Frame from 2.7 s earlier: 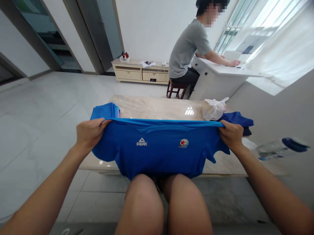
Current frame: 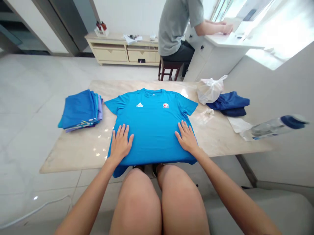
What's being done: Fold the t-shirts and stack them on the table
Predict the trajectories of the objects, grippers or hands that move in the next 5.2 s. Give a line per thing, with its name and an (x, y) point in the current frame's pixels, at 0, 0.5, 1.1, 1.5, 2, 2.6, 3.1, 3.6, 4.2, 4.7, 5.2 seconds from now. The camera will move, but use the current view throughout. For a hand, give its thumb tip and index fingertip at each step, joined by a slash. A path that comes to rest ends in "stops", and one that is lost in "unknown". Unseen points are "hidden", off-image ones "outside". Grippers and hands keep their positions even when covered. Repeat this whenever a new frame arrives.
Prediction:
left hand: (132, 133)/(128, 124) (126, 144)/(122, 133) stops
right hand: (176, 131)/(178, 121) (183, 141)/(185, 131) stops

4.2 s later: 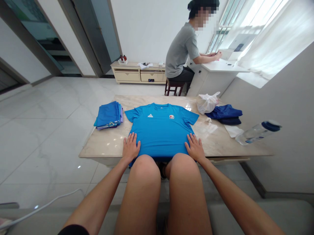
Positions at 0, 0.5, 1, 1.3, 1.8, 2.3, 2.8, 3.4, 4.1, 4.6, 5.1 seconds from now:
bright blue t-shirt with white logos: (161, 132) (161, 132) (161, 132) (161, 132) (161, 132) (161, 132) (161, 131) (160, 116) (162, 123) (161, 129) (161, 131)
left hand: (139, 141)/(136, 134) (139, 141)/(137, 133) (139, 141)/(137, 133) (139, 141)/(137, 133) (139, 141)/(137, 134) (140, 140)/(137, 132) (143, 126)/(140, 121) (145, 112)/(142, 108) (143, 134)/(140, 127) (142, 142)/(140, 134) (141, 146)/(140, 139)
right hand: (186, 142)/(187, 135) (186, 142)/(187, 134) (186, 142)/(187, 134) (186, 142)/(187, 134) (186, 143)/(187, 134) (184, 141)/(186, 133) (177, 127)/(180, 122) (174, 112)/(178, 109) (181, 134)/(182, 128) (183, 142)/(184, 134) (183, 146)/(185, 139)

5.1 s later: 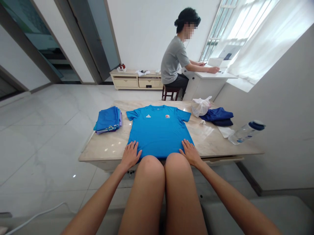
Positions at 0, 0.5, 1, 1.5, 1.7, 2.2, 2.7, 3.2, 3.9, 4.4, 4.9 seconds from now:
bright blue t-shirt with white logos: (158, 133) (159, 132) (159, 135) (159, 136) (160, 135) (160, 135) (162, 139) stops
left hand: (140, 148)/(138, 142) (146, 137)/(145, 130) (145, 141)/(144, 134) (143, 143)/(142, 138) (143, 136)/(142, 130) (147, 139)/(145, 132) (136, 129)/(134, 125) (132, 128)/(130, 124) (132, 128)/(130, 124) (131, 128)/(127, 125) (133, 124)/(130, 124)
right hand: (180, 148)/(181, 141) (176, 139)/(177, 132) (177, 143)/(178, 135) (182, 144)/(182, 141) (178, 135)/(178, 130) (178, 138)/(179, 131) (196, 126)/(199, 127) (196, 119)/(198, 119) (177, 124)/(176, 121) (199, 133)/(197, 130) (197, 134)/(196, 134)

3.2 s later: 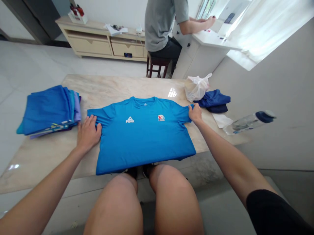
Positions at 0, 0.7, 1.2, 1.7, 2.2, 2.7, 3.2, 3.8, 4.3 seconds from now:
left hand: (100, 123)/(97, 116) (100, 123)/(98, 116) (98, 123)/(92, 117) (101, 117)/(96, 116) (113, 110)/(114, 107) (118, 115)/(117, 115) (130, 103)/(130, 100) (135, 115)/(132, 114) (132, 119)/(132, 113)
right hand: (190, 106)/(191, 105) (167, 113)/(166, 109) (193, 124)/(190, 120) (190, 126)/(189, 124) stops

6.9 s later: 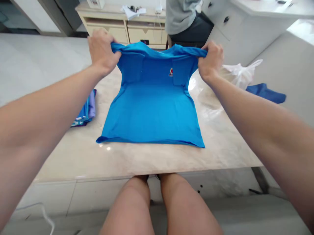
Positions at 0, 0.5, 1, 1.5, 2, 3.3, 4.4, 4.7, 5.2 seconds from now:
bright blue t-shirt with white logos: (155, 98) (154, 107) (152, 110) (152, 111) (152, 111) (155, 144) (158, 139) (162, 123) (164, 118)
left hand: (121, 51)/(115, 47) (114, 109)/(119, 108) (107, 122)/(113, 120) (120, 107)/(113, 108) (124, 91)/(120, 92) (115, 116)/(115, 114) (134, 138)/(130, 125) (140, 107)/(139, 97) (171, 139)/(165, 123)
right hand: (203, 58)/(202, 52) (192, 112)/(189, 112) (197, 123)/(192, 121) (190, 108)/(191, 109) (183, 92)/(185, 95) (189, 133)/(186, 134) (180, 130)/(175, 120) (180, 116)/(179, 107) (181, 118)/(183, 109)

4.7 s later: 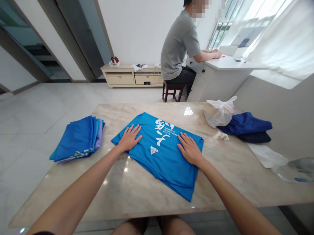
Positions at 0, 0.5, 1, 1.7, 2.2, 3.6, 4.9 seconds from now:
bright blue t-shirt with white logos: (162, 150) (163, 146) (160, 154) (160, 162) (156, 200) (156, 173) (159, 157)
left hand: (141, 135)/(141, 126) (170, 168)/(164, 151) (141, 180)/(150, 167) (126, 199)/(132, 191) (111, 226)/(114, 210) (132, 174)/(133, 160) (140, 167)/(141, 156)
right hand: (178, 144)/(177, 135) (179, 146)/(181, 137) (192, 184)/(185, 166) (207, 194)/(198, 186) (213, 206)/(211, 206) (178, 168)/(177, 153) (157, 172)/(157, 156)

